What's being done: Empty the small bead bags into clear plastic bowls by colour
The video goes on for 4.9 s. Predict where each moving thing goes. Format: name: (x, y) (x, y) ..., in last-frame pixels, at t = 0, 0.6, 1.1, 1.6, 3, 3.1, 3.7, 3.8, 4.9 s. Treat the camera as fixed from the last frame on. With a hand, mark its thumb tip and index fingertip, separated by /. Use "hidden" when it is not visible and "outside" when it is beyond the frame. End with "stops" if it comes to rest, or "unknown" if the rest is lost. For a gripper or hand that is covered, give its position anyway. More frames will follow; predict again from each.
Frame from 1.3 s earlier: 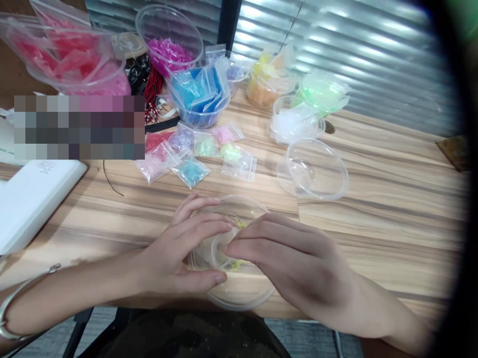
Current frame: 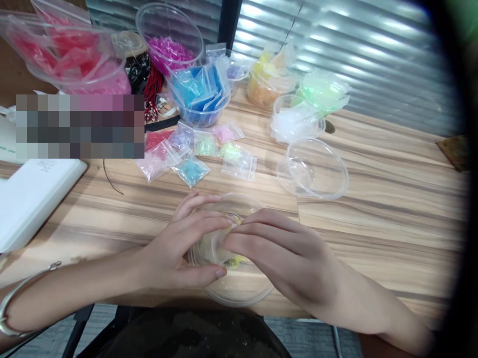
small clear zip bag of yellow beads: (217, 247) (216, 246) (217, 241) (219, 236) (222, 245) (224, 244) (222, 245) stops
left hand: (226, 272)/(234, 224) (225, 272)/(234, 225) (219, 261)/(229, 221) (221, 254)/(229, 217) (222, 270)/(234, 227) stops
right hand: (249, 258)/(222, 256) (241, 262)/(223, 265) (243, 227)/(223, 222) (232, 254)/(222, 246) (270, 234)/(250, 241) (268, 241)/(247, 248) (255, 249)/(231, 251) (253, 251)/(231, 250) (246, 262)/(228, 259)

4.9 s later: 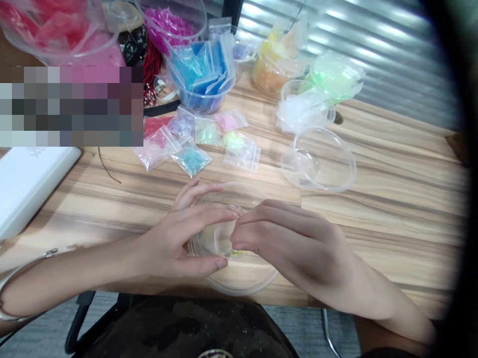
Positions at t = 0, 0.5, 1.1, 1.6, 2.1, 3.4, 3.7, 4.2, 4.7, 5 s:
small clear zip bag of yellow beads: (223, 238) (220, 237) (220, 238) (219, 237) (222, 238) (225, 237) (224, 241) (221, 251) (226, 273) (222, 265)
left hand: (225, 264)/(238, 218) (226, 262)/(239, 218) (225, 260)/(239, 218) (225, 263)/(239, 216) (224, 262)/(238, 219) (220, 255)/(235, 218) (218, 261)/(235, 223) (215, 273)/(233, 233) (220, 293)/(232, 259) (221, 290)/(234, 253)
right hand: (250, 254)/(231, 250) (255, 263)/(224, 249) (254, 261)/(224, 245) (252, 269)/(222, 243) (262, 264)/(232, 241) (300, 273)/(291, 254) (284, 275)/(276, 261) (303, 275)/(304, 275) (249, 303)/(232, 286) (229, 298)/(213, 294)

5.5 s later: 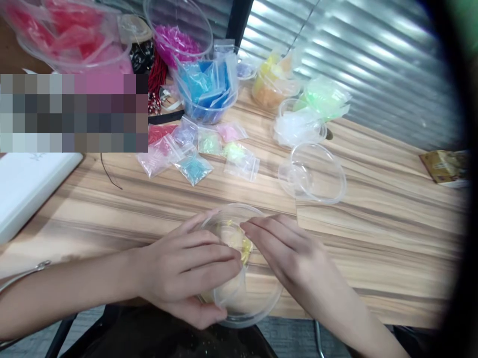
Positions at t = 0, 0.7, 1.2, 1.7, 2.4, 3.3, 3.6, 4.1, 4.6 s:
small clear zip bag of yellow beads: (229, 285) (226, 279) (224, 266) (222, 260) (224, 263) (226, 287) (226, 285) (212, 253) (215, 252)
clear plastic bowl with yellow beads: (238, 265) (235, 262) (241, 254) (239, 250) (239, 253) (239, 265) (239, 263) (236, 255) (239, 254)
left hand: (224, 315)/(238, 270) (223, 305)/(239, 263) (222, 291)/(236, 244) (221, 284)/(236, 239) (222, 289)/(237, 243) (221, 314)/(234, 270) (221, 317)/(236, 266) (216, 284)/(231, 222) (218, 270)/(233, 228)
right hand: (264, 244)/(241, 232) (237, 236)/(228, 238) (273, 246)/(241, 242) (259, 296)/(227, 263) (267, 258)/(232, 243) unknown

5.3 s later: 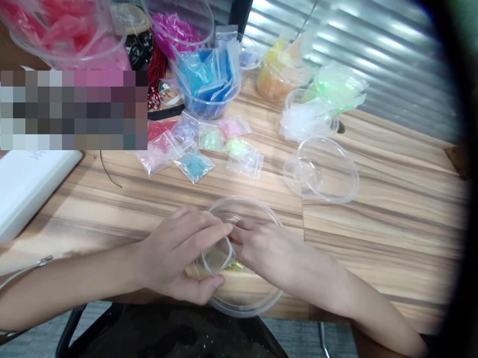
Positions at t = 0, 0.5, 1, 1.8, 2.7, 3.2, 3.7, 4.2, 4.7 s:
left hand: (218, 272)/(233, 232) (216, 273)/(231, 224) (216, 276)/(230, 227) (215, 274)/(232, 226) (210, 271)/(237, 223) (213, 279)/(236, 226) (215, 284)/(237, 227) (213, 280)/(233, 229) (216, 283)/(226, 243)
right hand: (231, 252)/(225, 252) (235, 234)/(235, 234) (233, 268)/(226, 267) (228, 264)/(223, 264) (240, 275)/(231, 282) unknown

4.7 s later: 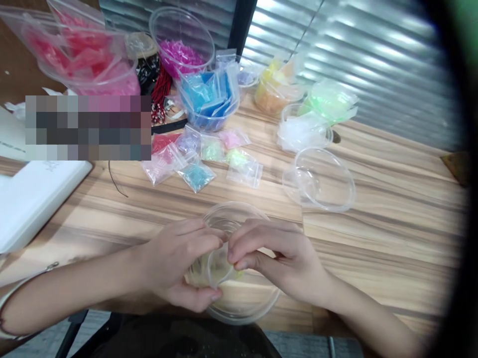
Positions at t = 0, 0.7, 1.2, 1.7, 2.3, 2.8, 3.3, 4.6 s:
small clear zip bag of yellow beads: (217, 266) (210, 264) (206, 266) (208, 267) (211, 267) (210, 275) (213, 260) (217, 252)
left hand: (218, 293)/(228, 252) (218, 288)/(227, 251) (218, 288)/(231, 247) (218, 292)/(232, 243) (218, 292)/(230, 250) (217, 307)/(227, 258) (213, 288)/(228, 237) (215, 278)/(236, 229)
right hand: (232, 261)/(229, 268) (231, 267)/(218, 263) (235, 283)/(214, 276) (243, 286)/(217, 272) (233, 242)/(225, 240) (227, 246)/(218, 238) (245, 289)/(234, 297) (238, 284)/(232, 292)

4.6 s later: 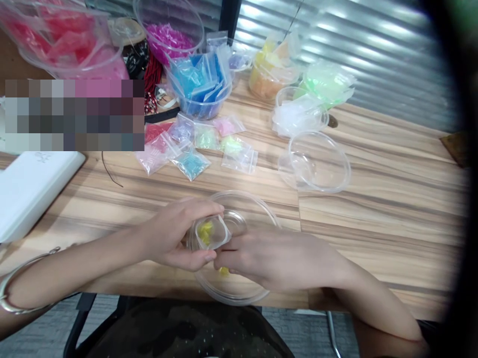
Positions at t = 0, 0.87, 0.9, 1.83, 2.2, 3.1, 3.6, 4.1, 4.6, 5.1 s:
small clear zip bag of yellow beads: (212, 233) (214, 238) (213, 238) (210, 228) (217, 239) (218, 242) stops
left hand: (211, 257)/(229, 210) (214, 264)/(234, 217) (214, 264)/(234, 217) (212, 263)/(217, 206) (218, 269)/(229, 225) (221, 272)/(235, 213) (220, 274)/(235, 217) (219, 278)/(236, 222) (219, 270)/(235, 219) (220, 272)/(236, 220)
right hand: (235, 265)/(229, 273) (231, 278)/(229, 281) (231, 278)/(232, 282) (238, 262)/(239, 278) (246, 238)/(244, 252) (254, 252)/(231, 258) (249, 254)/(228, 255) (250, 262)/(228, 259) (246, 251)/(220, 247) (245, 270)/(220, 252)

